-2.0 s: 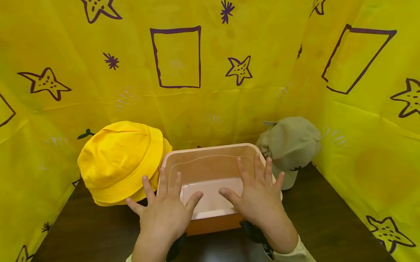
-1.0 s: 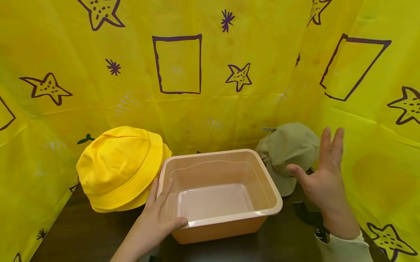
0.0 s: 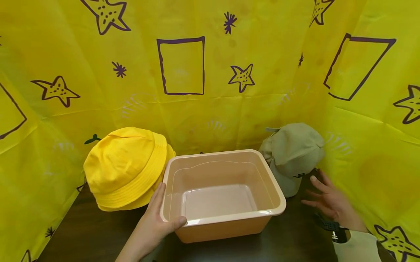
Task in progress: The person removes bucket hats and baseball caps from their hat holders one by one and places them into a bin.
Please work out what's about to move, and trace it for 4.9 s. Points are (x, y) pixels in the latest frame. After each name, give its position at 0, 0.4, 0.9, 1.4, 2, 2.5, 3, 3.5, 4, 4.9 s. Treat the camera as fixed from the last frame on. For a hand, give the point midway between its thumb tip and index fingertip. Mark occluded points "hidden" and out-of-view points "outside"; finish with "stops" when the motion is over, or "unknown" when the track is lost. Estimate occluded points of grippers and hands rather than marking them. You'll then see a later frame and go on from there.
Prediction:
green baseball cap with R logo: (293, 155) (293, 155) (293, 156) (293, 156) (294, 161) (296, 162) (304, 150) (310, 137) (291, 132) (233, 172)
right hand: (317, 174) (309, 177) (307, 176) (307, 178) (315, 185) (328, 181) (338, 171) (345, 156) (332, 136) (261, 146)

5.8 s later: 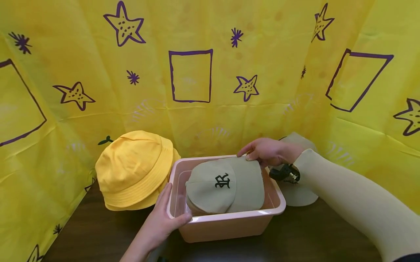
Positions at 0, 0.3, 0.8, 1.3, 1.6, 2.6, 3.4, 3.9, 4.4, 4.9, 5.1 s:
green baseball cap with R logo: (225, 185) (219, 192) (219, 194) (219, 200) (213, 201) (202, 202) (199, 202) (199, 203) (198, 202) (220, 200) (220, 200)
right hand: (239, 159) (230, 169) (233, 172) (218, 188) (214, 207) (212, 220) (209, 222) (207, 222) (205, 223) (219, 193) (241, 182)

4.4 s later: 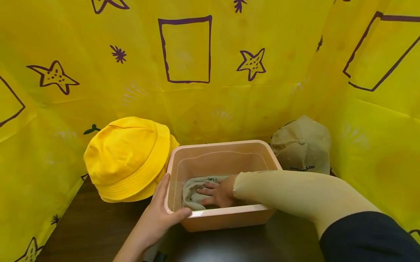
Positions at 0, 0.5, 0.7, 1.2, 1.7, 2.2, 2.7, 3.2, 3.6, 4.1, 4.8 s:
green baseball cap with R logo: (199, 192) (221, 194) stops
khaki Colorado baseball cap: (301, 147) (301, 147) (301, 147) (301, 147) (301, 147) (301, 147) (310, 164) (314, 169) (321, 168) (319, 160) (339, 123)
right hand: (206, 213) (220, 185) (245, 175) (349, 162) (376, 168) (340, 178) (326, 183) (332, 187) (347, 184) (349, 175) (344, 152)

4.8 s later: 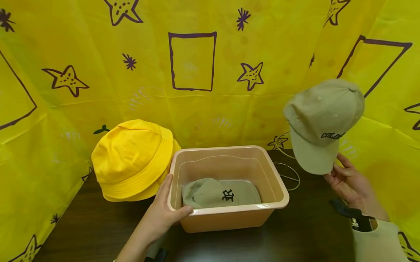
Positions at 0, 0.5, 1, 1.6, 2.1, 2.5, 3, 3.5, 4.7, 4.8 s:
khaki Colorado baseball cap: (324, 122) (285, 142) (251, 168) (217, 181) (216, 185) (214, 188) (204, 188) (197, 188) stops
right hand: (334, 158) (325, 149) (279, 151) (240, 163) (237, 173) (223, 184) (209, 203) (199, 209) (200, 212) (199, 213)

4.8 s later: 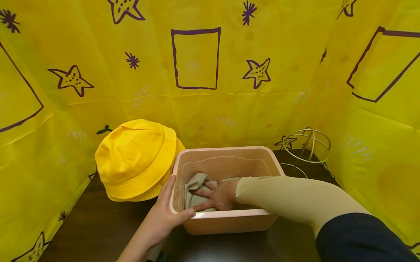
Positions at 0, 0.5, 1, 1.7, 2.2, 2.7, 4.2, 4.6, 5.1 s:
khaki Colorado baseball cap: (199, 192) (200, 192) (199, 192) (225, 195) stops
left hand: (180, 192) (180, 191) (180, 191) (180, 192) (180, 192) (185, 191) (180, 188) (132, 152) (119, 141)
right hand: (203, 214) (203, 214) (202, 210) (246, 164) (280, 160) (277, 183) (279, 187) stops

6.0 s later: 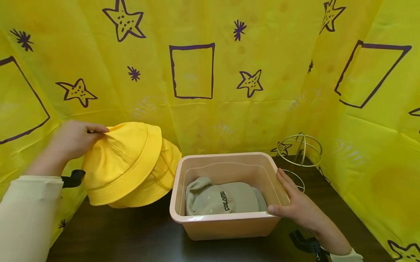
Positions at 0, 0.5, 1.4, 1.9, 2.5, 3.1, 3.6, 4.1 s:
yellow bucket hat: (123, 162) (111, 144) (145, 113) (187, 111) (224, 140) (233, 162) (237, 180) (238, 186)
left hand: (102, 133) (79, 114) (105, 75) (148, 71) (195, 104) (215, 131) (231, 155) (234, 176)

